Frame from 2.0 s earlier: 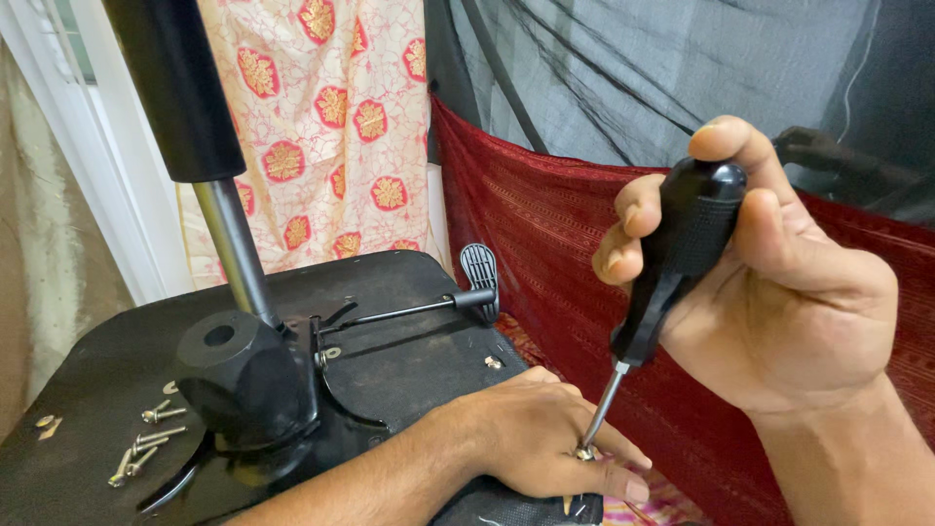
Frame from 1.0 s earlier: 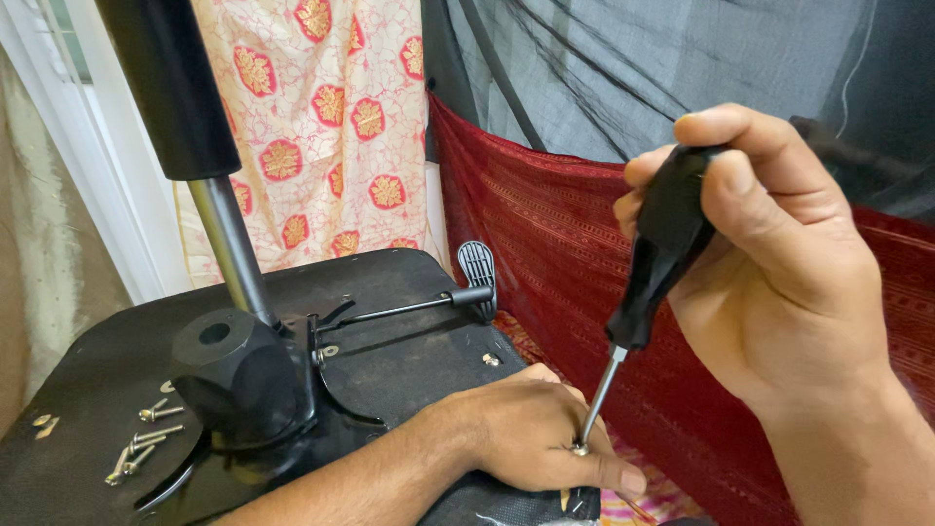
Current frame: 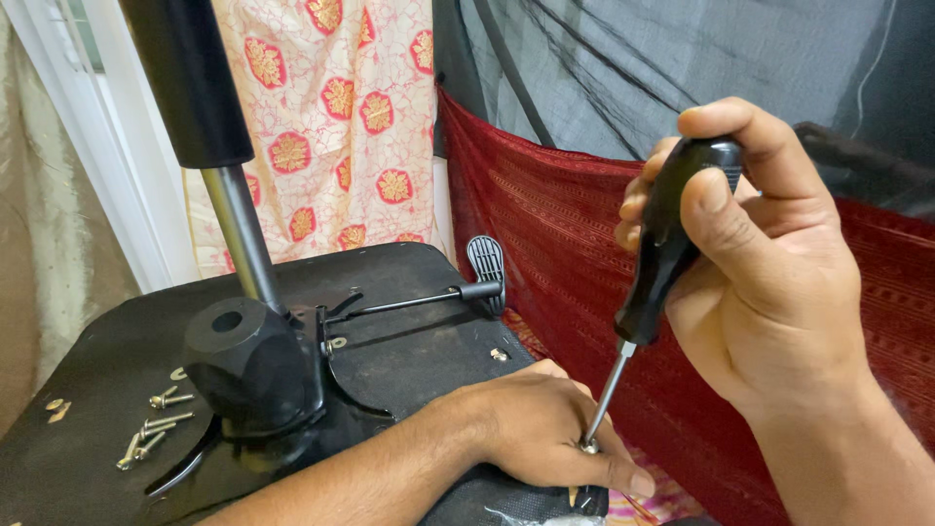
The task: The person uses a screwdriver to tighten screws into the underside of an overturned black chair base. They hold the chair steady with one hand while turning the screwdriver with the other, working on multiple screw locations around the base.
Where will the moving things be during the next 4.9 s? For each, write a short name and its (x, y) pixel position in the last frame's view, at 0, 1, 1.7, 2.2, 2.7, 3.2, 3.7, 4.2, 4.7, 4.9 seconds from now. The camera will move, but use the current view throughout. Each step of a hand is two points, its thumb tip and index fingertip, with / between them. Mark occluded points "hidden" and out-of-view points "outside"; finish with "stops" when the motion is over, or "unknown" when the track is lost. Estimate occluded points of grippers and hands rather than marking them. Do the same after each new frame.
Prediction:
black-handled screwdriver: (659, 272) (659, 266) (652, 265) (645, 269) (640, 270) (626, 268) (625, 262) (609, 263) (630, 258) (631, 255)
right hand: (708, 184)/(691, 125) (766, 146)/(699, 110) (748, 160)/(690, 122) (738, 163)/(673, 116) (626, 203)/(656, 127) (672, 181)/(628, 103) (694, 153)/(626, 109) (637, 166)/(583, 114) (677, 161)/(619, 112) (688, 152)/(630, 112)

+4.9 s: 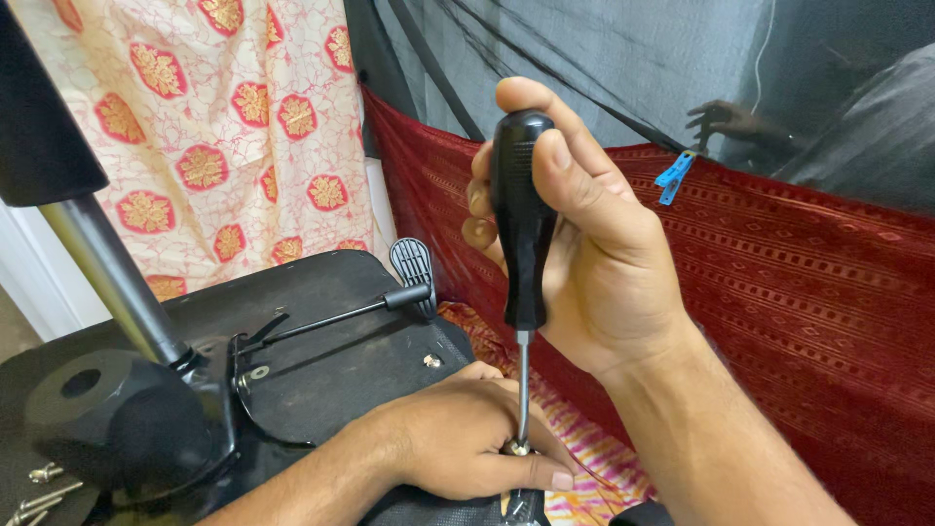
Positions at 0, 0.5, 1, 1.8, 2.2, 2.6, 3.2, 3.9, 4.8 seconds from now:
black-handled screwdriver: (524, 257) (550, 269) (531, 269) (531, 268) (516, 267) (494, 278) (522, 260) (535, 267) (545, 268)
left hand: (565, 487)/(560, 477) (566, 485)/(555, 476) (544, 506)/(556, 483) (549, 510)/(577, 456) (554, 509)/(568, 477) (562, 507)/(580, 485) (563, 494)/(573, 493) (564, 500)/(557, 498) (564, 502)/(549, 493)
right hand: (562, 146)/(511, 104) (630, 153)/(558, 133) (566, 159)/(524, 120) (551, 149)/(526, 109) (572, 120)/(498, 96) (533, 116)/(466, 117) (526, 123)/(500, 97) (581, 137)/(538, 93) (586, 132)/(556, 90)

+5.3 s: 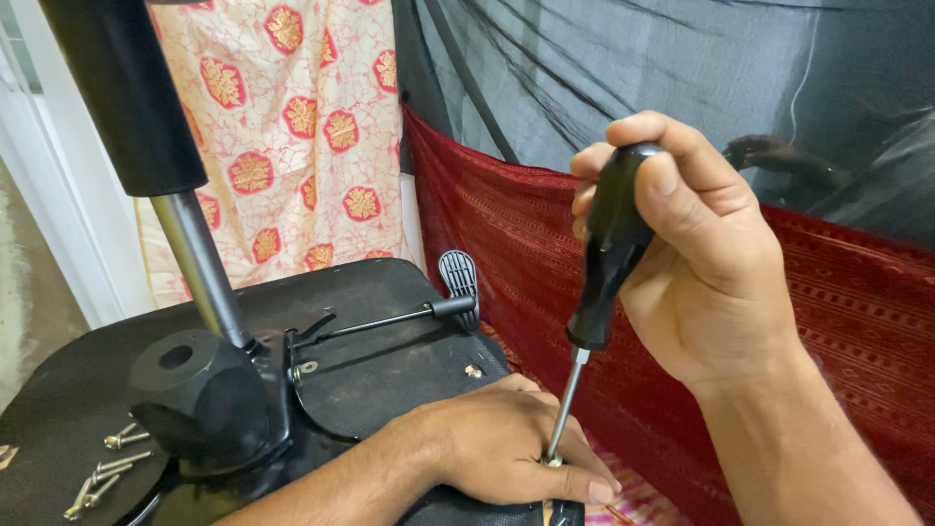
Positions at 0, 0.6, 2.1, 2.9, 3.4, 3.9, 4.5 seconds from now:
black-handled screwdriver: (600, 283) (582, 294) (593, 292) (561, 303) (532, 313) (494, 342) (511, 369)
silver screw: (552, 462) (556, 465) (448, 370) (325, 406) stops
black office chair: (259, 386) (259, 386) (259, 386) (259, 386) (259, 386) (238, 389) (215, 405)
left hand: (601, 500)/(591, 494) (594, 513)/(604, 499) (435, 390)/(436, 384) (394, 431)/(443, 360) (406, 440)/(439, 384) (307, 265)/(327, 257) (216, 297)/(234, 310)
right hand: (664, 160)/(622, 135) (656, 163)/(587, 134) (632, 165)/(592, 146) (585, 186)/(550, 164) (503, 236)/(494, 202) (449, 356)/(464, 335) (457, 380)/(483, 374)

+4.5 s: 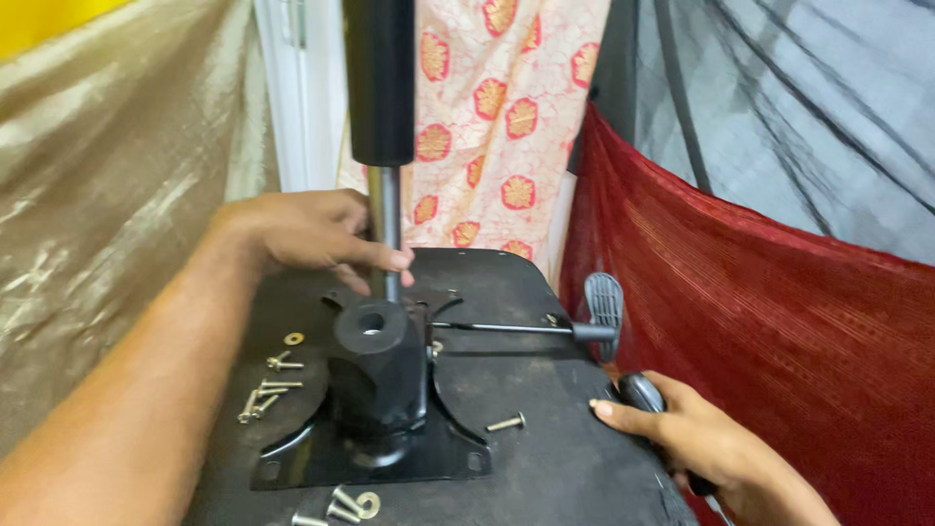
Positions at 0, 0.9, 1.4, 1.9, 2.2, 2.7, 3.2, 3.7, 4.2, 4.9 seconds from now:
black-handled screwdriver: (654, 412) (652, 415) (667, 422) (667, 432) (664, 427) (669, 431) (670, 433) (666, 408) (661, 406) (675, 432)
black office chair: (389, 361) (413, 360) (409, 358) (412, 356) (409, 354) (407, 356) (404, 356) (401, 354) stops
left hand: (406, 262)/(408, 275) (430, 261)/(431, 261) (424, 262)/(426, 260) (432, 266)/(435, 258) (429, 270)/(434, 253) (425, 268)/(429, 255) (422, 264)/(418, 253) (419, 264)/(418, 248) (411, 262)/(419, 237) (412, 256)/(415, 238)
right hand: (595, 404)/(615, 405) (585, 412)/(608, 414) (605, 419)/(623, 426) (609, 426)/(635, 437) (614, 425)/(635, 429) (613, 424)/(639, 445) (616, 422)/(643, 449) (604, 422)/(609, 369) (610, 422)/(610, 349) (616, 423)/(632, 425)

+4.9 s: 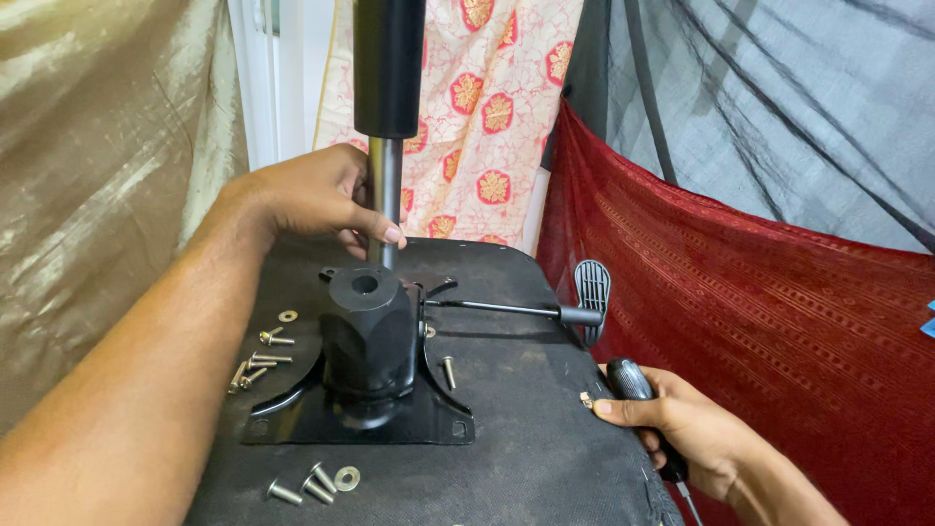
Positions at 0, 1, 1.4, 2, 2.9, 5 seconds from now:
black-handled screwdriver: (647, 412) (650, 422) (687, 411) (665, 297) (669, 306) (645, 300)
left hand: (394, 240)/(397, 223) (448, 236)/(402, 236) (583, 426)/(585, 332) (570, 425)/(597, 393) (588, 424)/(589, 412) (602, 426)/(581, 408)
right hand: (592, 405)/(607, 408) (591, 415)/(601, 408) (627, 371)/(635, 361) (728, 197)/(676, 212) (768, 176)/(672, 240) unknown

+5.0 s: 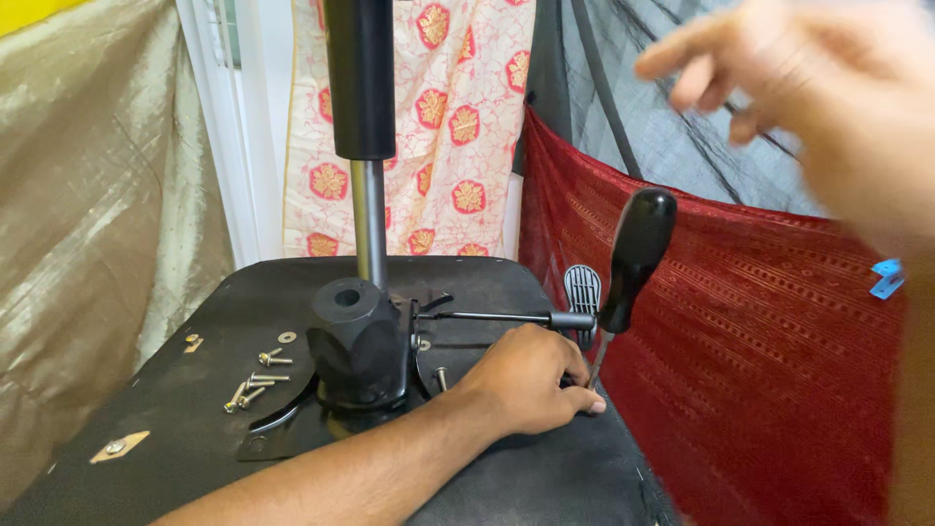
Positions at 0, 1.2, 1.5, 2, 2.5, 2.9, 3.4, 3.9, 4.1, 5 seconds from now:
black-handled screwdriver: (625, 283) (616, 296) (664, 301) (652, 287) (670, 298) (634, 286) (646, 285) (624, 279) stops
left hand: (597, 410)/(575, 394) (621, 417)/(617, 389) (615, 418)/(622, 399) (614, 417)/(617, 402) (612, 415)/(616, 398) stops

